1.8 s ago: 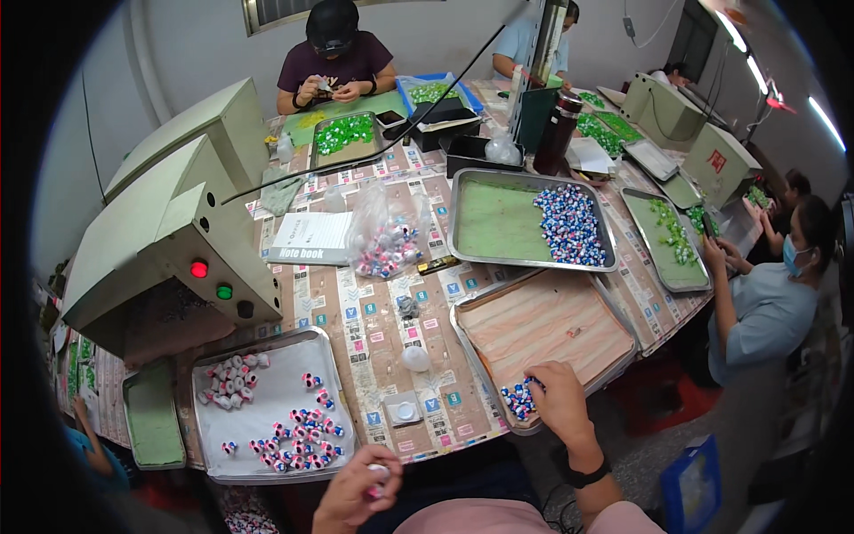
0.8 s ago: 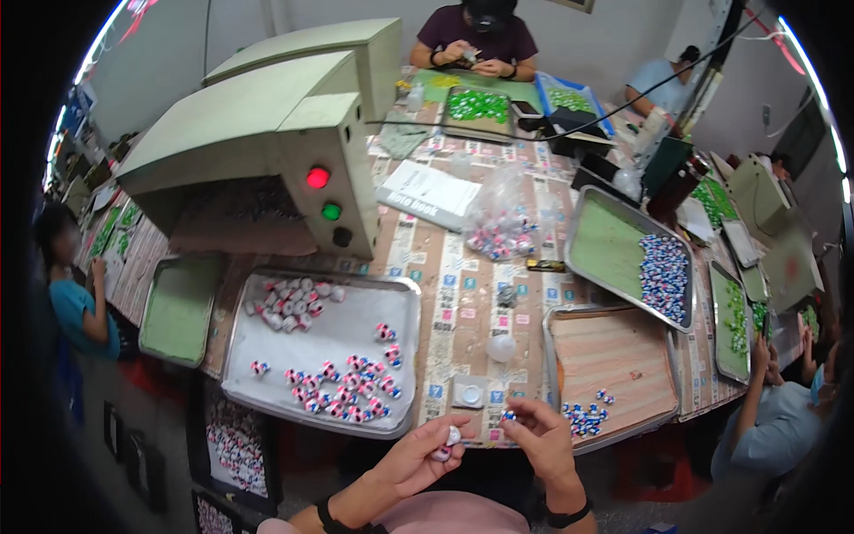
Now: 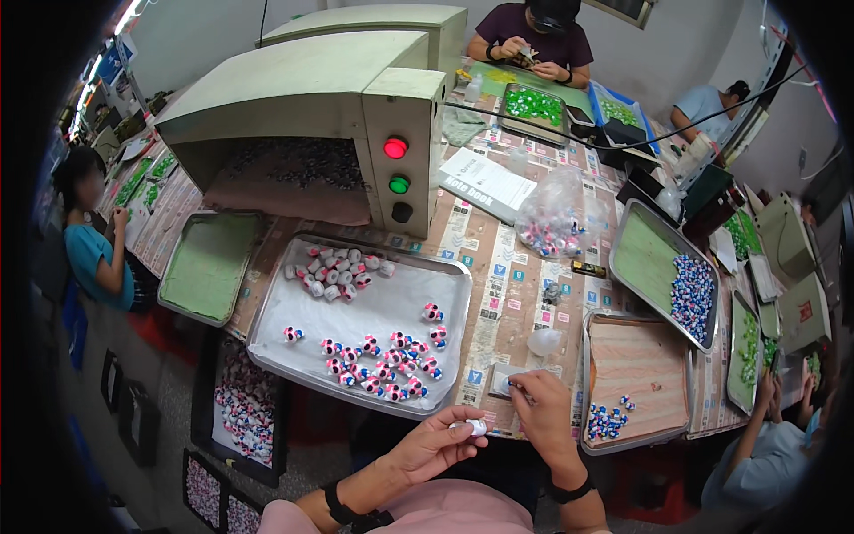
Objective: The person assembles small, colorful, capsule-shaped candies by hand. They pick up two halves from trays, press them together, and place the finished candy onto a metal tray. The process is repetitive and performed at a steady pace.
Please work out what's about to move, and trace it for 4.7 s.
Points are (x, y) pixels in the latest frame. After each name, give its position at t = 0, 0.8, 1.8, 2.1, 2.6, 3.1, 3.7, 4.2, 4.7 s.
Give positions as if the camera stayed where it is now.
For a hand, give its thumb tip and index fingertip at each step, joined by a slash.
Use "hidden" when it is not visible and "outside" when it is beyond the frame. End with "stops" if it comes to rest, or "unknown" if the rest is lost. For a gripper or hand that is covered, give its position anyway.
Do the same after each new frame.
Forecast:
white and pink candy half: (476, 427) (487, 424) (342, 358) hidden hidden hidden hidden hidden hidden
blue candy half: (511, 383) (503, 427) (356, 353) hidden hidden hidden hidden hidden hidden
white and pink candy half: (458, 427) hidden hidden hidden (404, 406) (462, 436) (484, 425) (478, 423) (485, 422)
blue candy half: hidden hidden hidden hidden (628, 404) (621, 396) (528, 407) (517, 414) (504, 421)
left hand: (465, 426)/(481, 414) (476, 420)/(491, 418) (362, 373)/(359, 360) (304, 371)/(300, 359) (410, 415)/(419, 401) (467, 437)/(475, 425) (475, 425)/(491, 414) stops
right hand: (516, 391)/(516, 381) (505, 434)/(508, 420) (516, 440)/(518, 428) (539, 436)/(539, 426) (631, 417)/(636, 406) (617, 401)/(621, 392) (535, 414)/(533, 401) (514, 391)/(515, 383) (509, 426)/(511, 412)

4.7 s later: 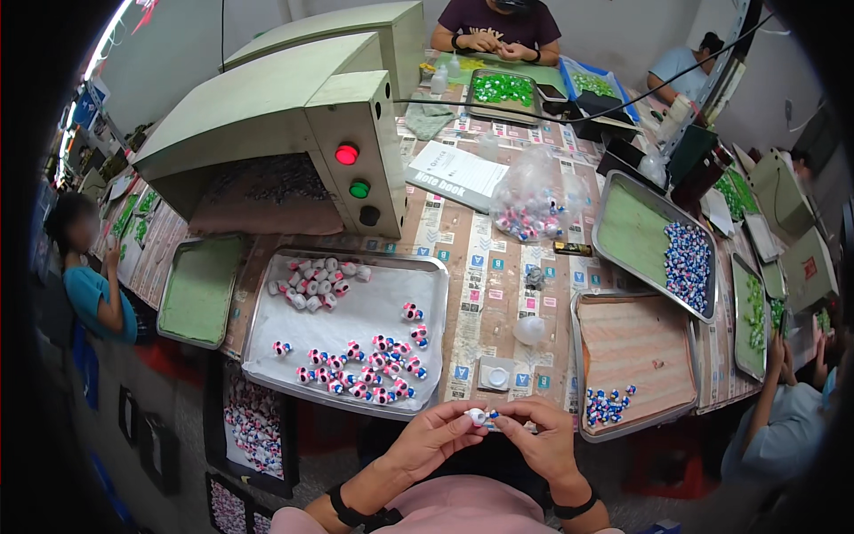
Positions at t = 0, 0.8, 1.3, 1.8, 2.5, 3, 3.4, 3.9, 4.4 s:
handful of white and pink candy halves: hidden hidden hidden hidden (284, 280) (250, 289) (339, 361) (465, 432) (467, 433)
blue candy half: hidden hidden hidden hidden hidden hidden (634, 388) (627, 383) (569, 403)
left hand: (465, 418)/(481, 406) (462, 417)/(467, 400) (402, 342)/(399, 325) (321, 318)/(291, 265) (293, 283)/(292, 270) (242, 268)/(252, 256) (333, 337)/(352, 317) (471, 404)/(491, 398) (476, 417)/(489, 396)
right hand: (499, 420)/(499, 406) (488, 435)/(488, 420) (501, 430)/(498, 422) (499, 439)/(497, 431) (507, 438)/(504, 431) (535, 431)/(534, 423) (636, 408)/(639, 399) (626, 389)/(630, 378) (567, 408)/(570, 396)

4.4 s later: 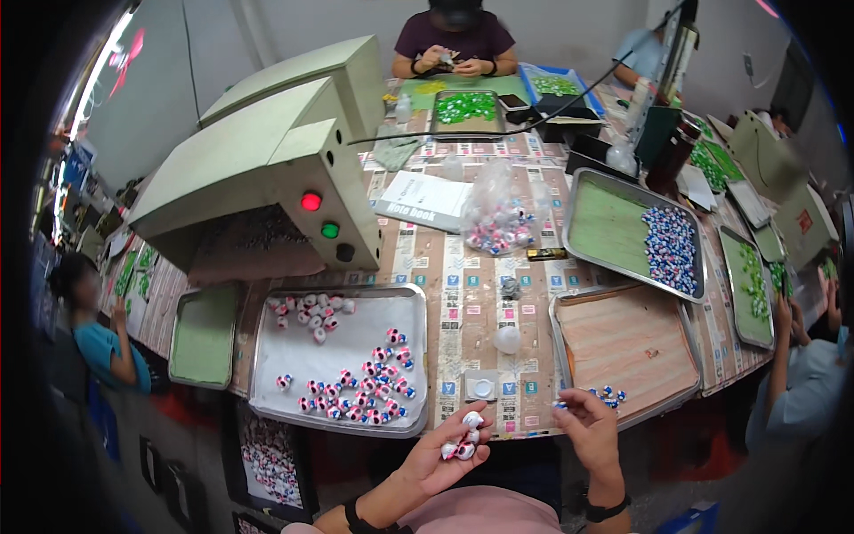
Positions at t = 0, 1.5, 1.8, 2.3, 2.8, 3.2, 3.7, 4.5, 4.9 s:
blue candy half: (560, 405) (482, 429) (482, 431) hidden hidden hidden hidden hidden hidden
left hand: (466, 428)/(479, 407) (453, 424)/(472, 419) (460, 428)/(474, 422) (456, 453)/(457, 445) (474, 453)/(469, 467) (491, 476)/(485, 477) (518, 496)/(504, 499) (534, 529)/(527, 529) (509, 516)/(505, 517)
right hand: (559, 410)/(561, 398) (488, 434)/(490, 421) (486, 437)/(488, 424) (479, 469)/(480, 459) (501, 485)/(502, 465) (524, 500)/(525, 486) (546, 518)/(548, 507) outside/(538, 527) (528, 533)/(529, 517)

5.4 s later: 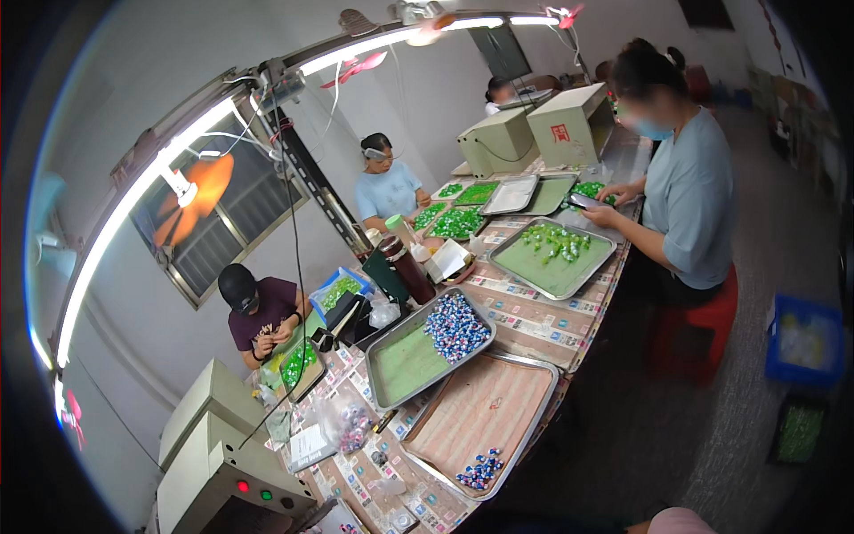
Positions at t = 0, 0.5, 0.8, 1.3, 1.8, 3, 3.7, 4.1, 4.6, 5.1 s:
blue candy half: hidden hidden hidden hidden hidden (492, 453) (448, 514) (423, 518) (419, 526) outside
right hand: outside outside outside outside outside (492, 459)/(492, 450) (447, 520)/(444, 512) (428, 520)/(421, 514) (417, 520)/(410, 515) outside/(414, 527)

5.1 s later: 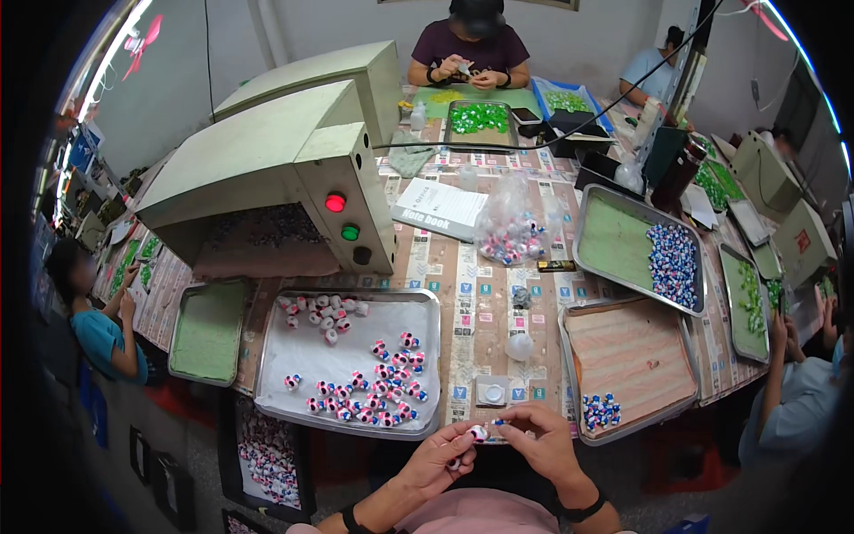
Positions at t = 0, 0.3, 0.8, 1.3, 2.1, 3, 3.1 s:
handful of white and pink candy halves: (455, 462) (456, 456) (459, 451) (464, 455) hidden (480, 474) (480, 472)
white and pink candy half: (478, 433) (481, 438) (488, 446) (495, 453) hidden hidden hidden
blue candy half: (498, 423) (496, 436) (499, 444) (506, 456) hidden hidden hidden
left hand: (467, 437)/(481, 426) (474, 441)/(487, 427) (480, 447)/(491, 438) (493, 458)/(500, 444) (355, 370)/(352, 356) (494, 459)/(507, 450) (493, 459)/(506, 450)
right hand: (502, 429)/(504, 414) (500, 440)/(498, 427) (503, 449)/(502, 434) (508, 461)/(511, 448) (529, 451)/(528, 442) (610, 400)/(612, 388) (609, 397)/(611, 386)

